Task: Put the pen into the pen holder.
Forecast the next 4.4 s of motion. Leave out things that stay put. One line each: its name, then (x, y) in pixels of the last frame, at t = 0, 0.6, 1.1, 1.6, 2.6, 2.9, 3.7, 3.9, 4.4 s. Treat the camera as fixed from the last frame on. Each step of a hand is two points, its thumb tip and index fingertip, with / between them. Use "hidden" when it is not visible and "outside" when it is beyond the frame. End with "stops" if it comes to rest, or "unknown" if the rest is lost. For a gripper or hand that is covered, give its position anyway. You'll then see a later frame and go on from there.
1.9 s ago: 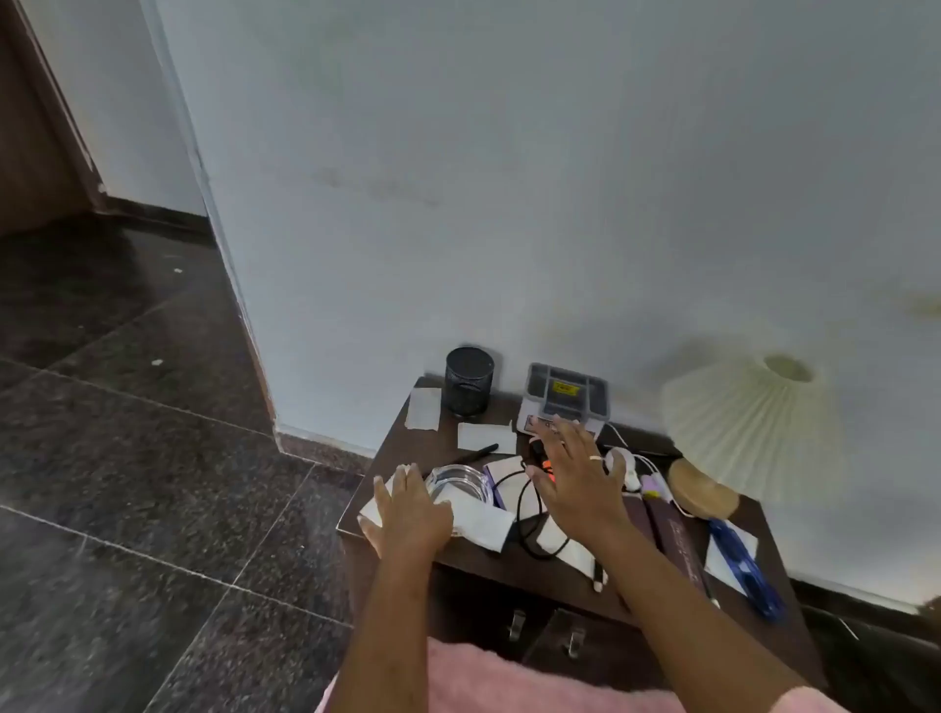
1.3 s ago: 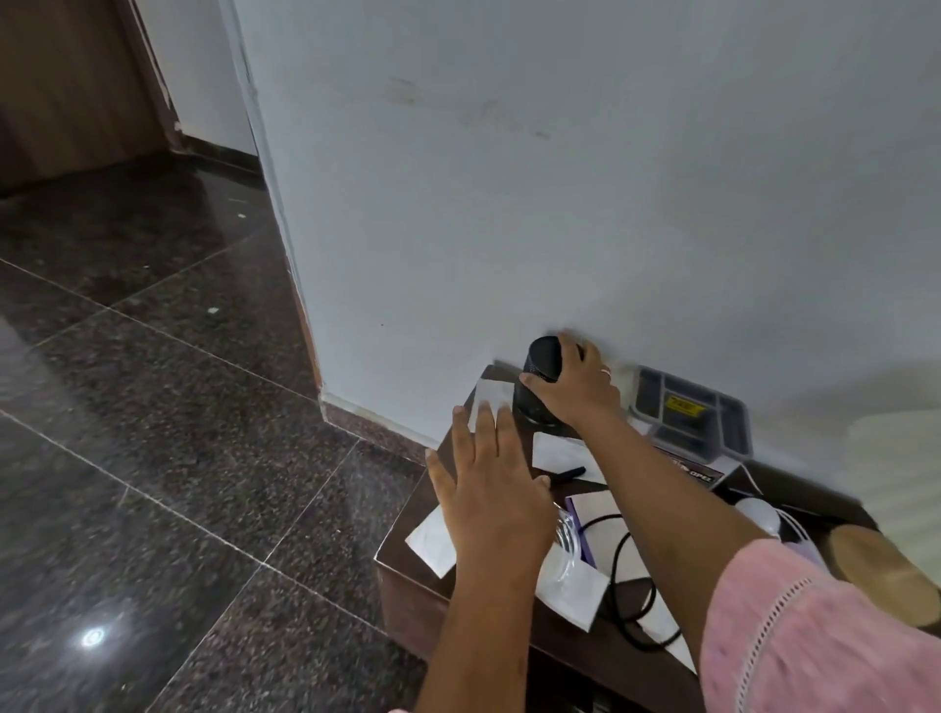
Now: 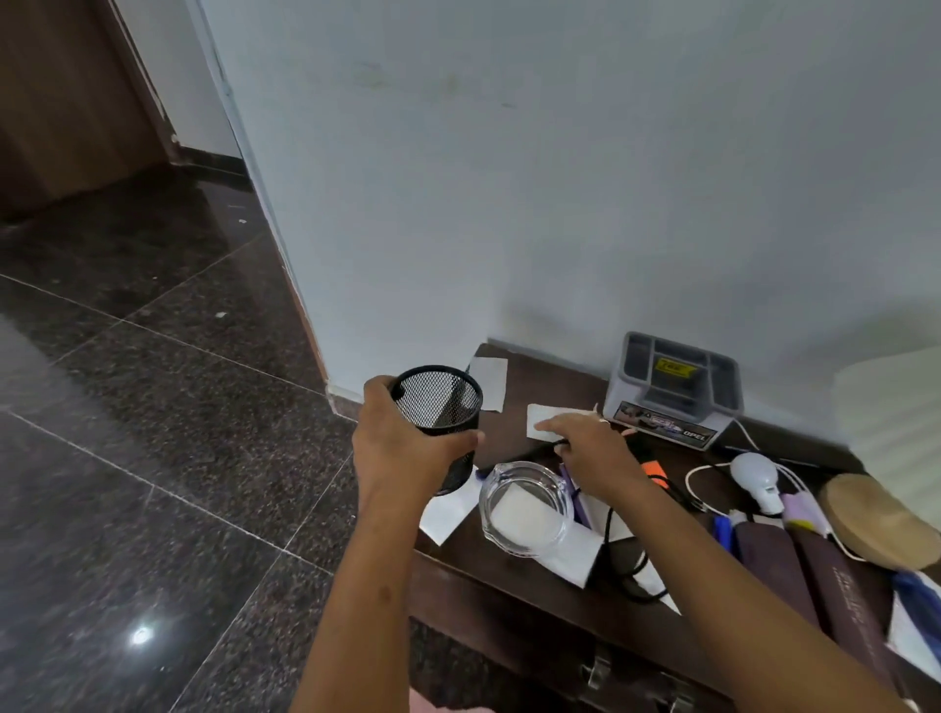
black mesh pen holder: (438, 426) (490, 457) (747, 702) (684, 628) (673, 595) (690, 616) (692, 609) (680, 593) (537, 514)
black pen: hidden (625, 367) (898, 606) (723, 596) (667, 529) (685, 560) (671, 554) (669, 542) (526, 461)
blue-capped marker: (731, 639) (731, 639) (731, 639) (731, 639) (737, 557) (739, 535) (732, 504) (717, 517) (544, 448)
left hand: (482, 430)/(405, 377) (525, 486)/(462, 396) outside/(667, 553) (709, 664)/(626, 532) (689, 620)/(623, 508) (705, 654)/(639, 529) (708, 646)/(640, 516) (699, 625)/(631, 504) (566, 525)/(502, 441)
right hand: (561, 446)/(536, 426) (605, 386)/(623, 326) (823, 542)/(803, 542) (696, 544)/(684, 515) (731, 551)/(727, 534) (729, 539)/(747, 525) (689, 482)/(698, 469) (676, 497)/(695, 452) (587, 468)/(570, 457)

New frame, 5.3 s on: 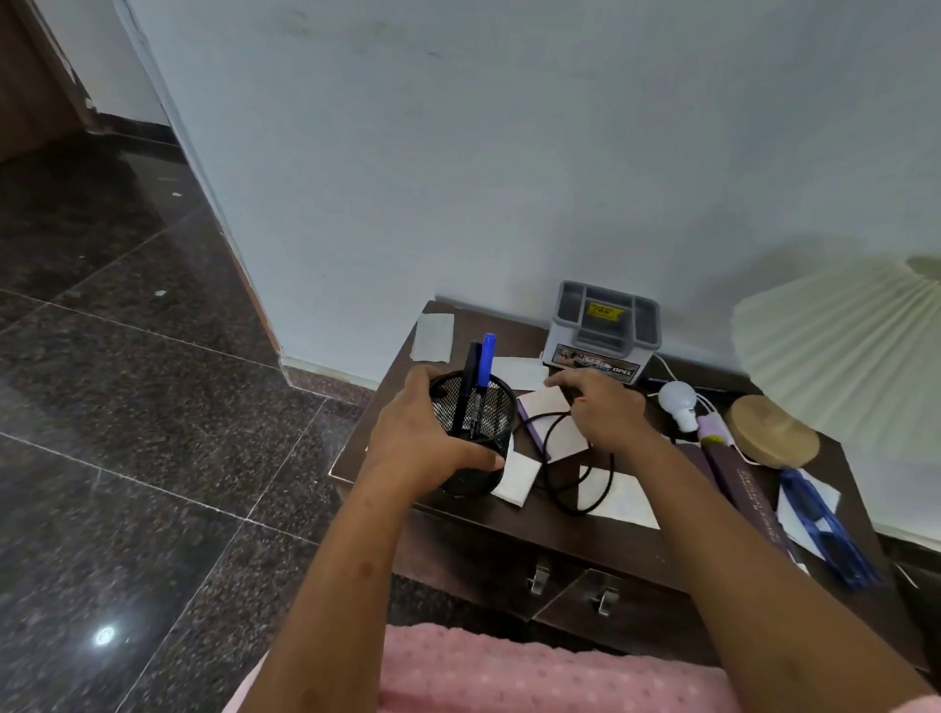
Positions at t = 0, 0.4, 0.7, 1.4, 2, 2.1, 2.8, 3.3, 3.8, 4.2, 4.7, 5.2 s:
black mesh pen holder: (472, 431) (589, 446) (606, 451) (587, 438) (608, 483) (618, 489) (669, 507) (660, 508) (635, 504) (627, 501) (612, 478) (559, 441)
black pen: (465, 391) (587, 402) (600, 406) (583, 397) (610, 436) (621, 438) (653, 447) (641, 450) (622, 447) (611, 443) (590, 418) (532, 388)
blue-capped marker: (482, 381) (601, 398) (614, 403) (595, 393) (631, 415) (639, 422) (662, 439) (652, 442) (634, 439) (622, 434) (603, 410) (543, 377)
dark navy pen: hidden hidden hidden hidden (746, 410) (719, 420) (687, 450) (676, 455) (654, 452) (642, 447) (621, 422) (563, 387)
gray and white pen: (799, 561) (799, 561) (799, 561) (799, 561) (799, 561) (799, 561) (799, 561) (769, 532) (771, 519) (742, 381) (646, 430) (578, 381)
left hand: (502, 454)/(453, 378) (625, 489)/(570, 388) (640, 491)/(586, 393) (620, 476)/(565, 387) (644, 525)/(592, 424) (657, 526)/(603, 423) (713, 551)/(652, 425) (698, 552)/(639, 431) (675, 550)/(620, 429) (663, 542)/(606, 427) (646, 510)/(589, 411) (598, 459)/(538, 382)
right hand: (581, 404)/(541, 380) (681, 390)/(670, 374) (651, 389)/(656, 381) (675, 374)/(661, 357) (785, 371)/(826, 349) (747, 378)/(781, 346) (807, 510)/(783, 502) (783, 524)/(781, 503) (755, 500)/(767, 507) (712, 387)/(720, 374) (638, 414)/(637, 404) (668, 416)/(646, 409)

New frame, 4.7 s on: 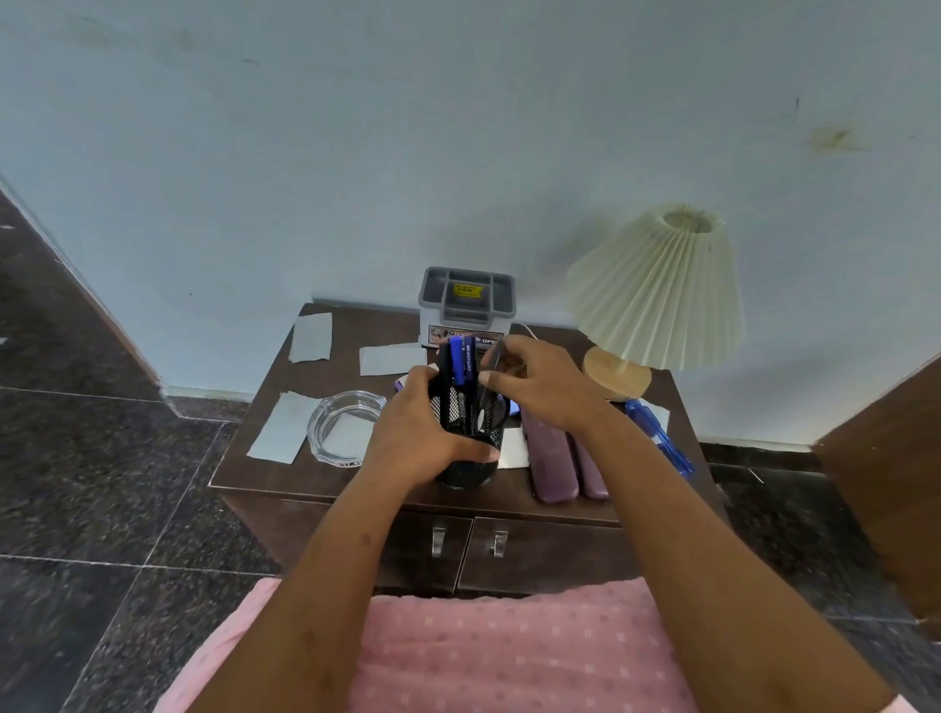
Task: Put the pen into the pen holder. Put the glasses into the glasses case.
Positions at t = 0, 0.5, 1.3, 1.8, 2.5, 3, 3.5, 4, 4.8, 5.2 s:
black mesh pen holder: (469, 429) (418, 406) (399, 399) (404, 401) (402, 402) (376, 369) (368, 302) stops
black pen: (444, 381) (385, 362) (359, 357) (365, 358) (361, 355) (330, 328) (345, 265) (349, 269) stops
blue-capped marker: (459, 373) (397, 350) (372, 346) (380, 349) (375, 345) (345, 319) (360, 258) stops
dark navy pen: (470, 379) (413, 356) (388, 350) (394, 352) (391, 345) (360, 322) (370, 266) stops
gray and white pen: (490, 382) (424, 349) (400, 342) (407, 345) (400, 333) (369, 310) (386, 279) hidden hidden hidden
orange highlighter: (456, 372) (456, 372) (460, 360) (428, 287) (411, 371) (376, 349) (375, 306) stops
left hand: (497, 449)/(446, 375) (449, 413)/(395, 357) (428, 410)/(373, 356) (438, 413)/(380, 353) (437, 405)/(382, 349) (413, 380)/(355, 324) (366, 336)/(349, 285) (355, 349)/(345, 294) (342, 436)/(356, 406) (424, 458)/(433, 437)
right hand: (482, 370)/(483, 362) (524, 372)/(508, 369) (472, 368)/(459, 364) (451, 252)/(454, 261) (393, 377)/(411, 333) (405, 339)/(383, 331) (392, 287)/(384, 274) (385, 296)/(385, 287) (421, 426)/(408, 419) (441, 449)/(431, 438)

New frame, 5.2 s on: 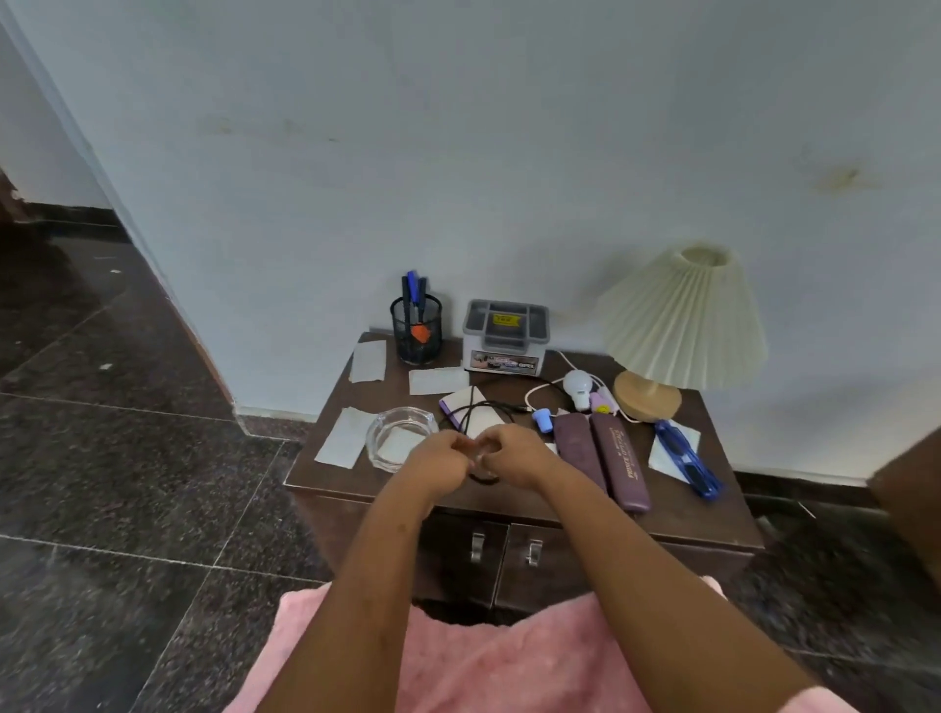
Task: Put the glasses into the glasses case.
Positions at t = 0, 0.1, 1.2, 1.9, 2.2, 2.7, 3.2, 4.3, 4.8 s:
maroon glasses case: (601, 460) (601, 460) (607, 439) (590, 437) (604, 451) (606, 461) (588, 478) (578, 445) (556, 443)
blue glasses: (687, 459) (687, 459) (687, 459) (687, 459) (687, 459) (691, 452) (571, 441) (583, 438) hidden
left hand: (466, 464)/(474, 446) (489, 466)/(496, 452) (588, 444)/(594, 448) (557, 465)/(545, 411) (563, 480)/(559, 427) (566, 478)/(566, 429) (540, 467)/(543, 430) (519, 392)/(533, 415) (529, 404)/(516, 414)
right hand: (481, 456)/(472, 448) (503, 453)/(495, 442) (594, 447)/(607, 420) (641, 475)/(578, 467) (687, 441)/(662, 433) (695, 450)/(705, 448) (593, 451)/(575, 444) (592, 410)/(584, 425) (566, 456)/(558, 422)

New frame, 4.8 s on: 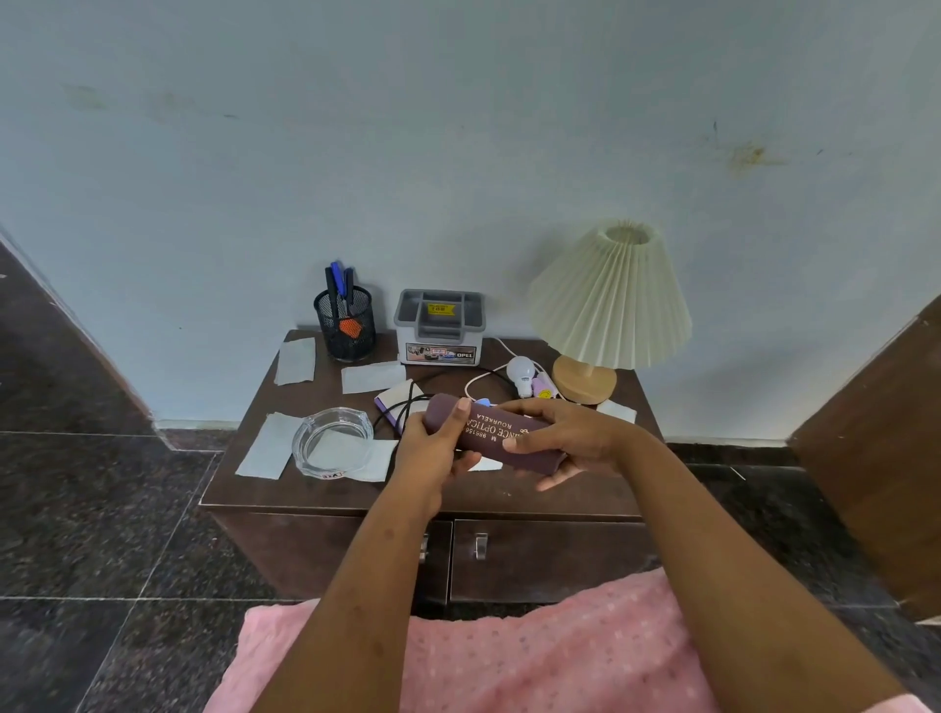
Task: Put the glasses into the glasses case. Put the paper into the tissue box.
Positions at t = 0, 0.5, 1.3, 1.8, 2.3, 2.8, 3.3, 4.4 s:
maroon glasses case: (493, 434) (491, 437) (507, 434) (558, 442) (543, 442) (629, 437) (647, 440) (615, 420)
white paper sheet: (616, 416) (616, 416) (616, 416) (610, 425) (552, 435) (549, 431) (549, 431) (542, 408)
left hand: (462, 396)/(451, 407) (463, 404)/(448, 410) (508, 423)/(503, 419) (549, 438)/(529, 437) (529, 435)/(511, 437) (577, 475)/(577, 451) (570, 473)/(573, 452) (514, 421)/(515, 424)
right hand: (501, 447)/(492, 412) (499, 448)/(487, 418) (512, 421)/(507, 445) (600, 467)/(590, 427) (552, 476)/(530, 437) (602, 435)/(604, 420) (622, 432)/(646, 423) (529, 411)/(546, 368)

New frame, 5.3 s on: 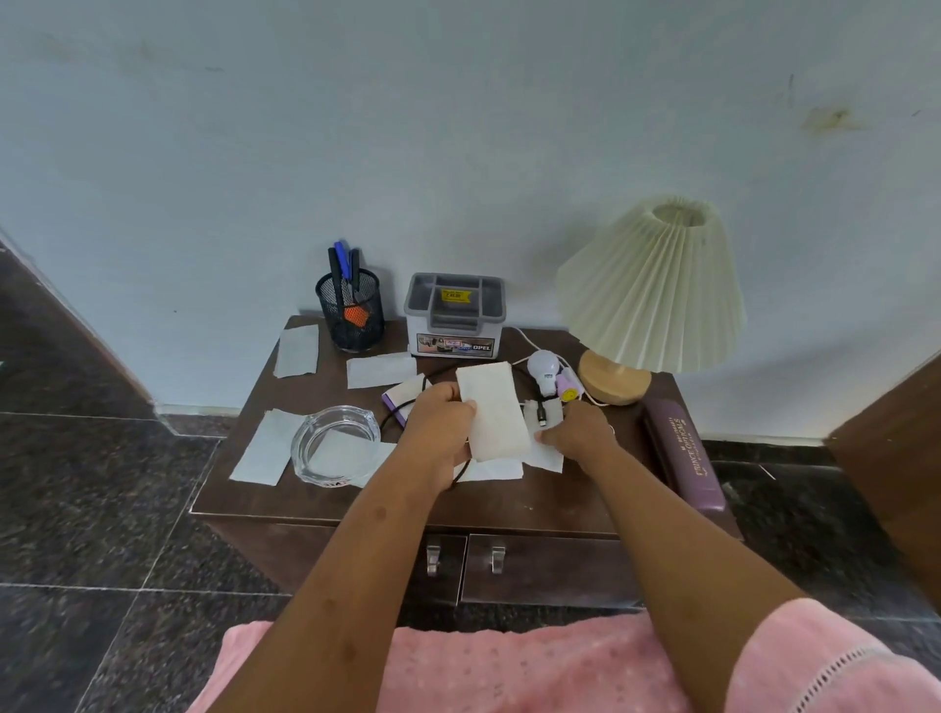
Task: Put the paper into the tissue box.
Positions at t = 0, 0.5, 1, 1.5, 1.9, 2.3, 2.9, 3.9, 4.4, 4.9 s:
white paper sheet: (493, 410) (469, 407) (459, 397) (462, 385) (443, 387) (442, 384) (451, 387) (428, 380) (345, 366) (289, 372)
white paper sheet: (543, 437) (505, 359) (462, 382) (462, 382) (441, 387) (440, 384) (449, 387) (426, 380) (342, 366) (283, 372)
white paper sheet: (490, 468) (490, 468) (490, 468) (490, 468) (490, 468) (477, 457) (444, 379) (420, 379) (334, 365) (267, 371)
left hand: (468, 406)/(470, 388) (440, 401)/(450, 382) (433, 385)/(440, 369) (445, 361)/(452, 366) (428, 388)/(428, 373) (423, 387)/(424, 372) (423, 385)/(432, 365) (409, 371)/(415, 361) (315, 366)/(315, 349) (261, 376)/(260, 356)
right hand: (536, 434)/(559, 418) (506, 347)/(500, 341) (469, 373)/(470, 359) (470, 374)/(461, 356) (494, 436)/(486, 418) (491, 451)/(491, 428) (466, 360)/(454, 348) (440, 372)/(430, 373) (450, 415)/(437, 403) (387, 392)/(383, 375)

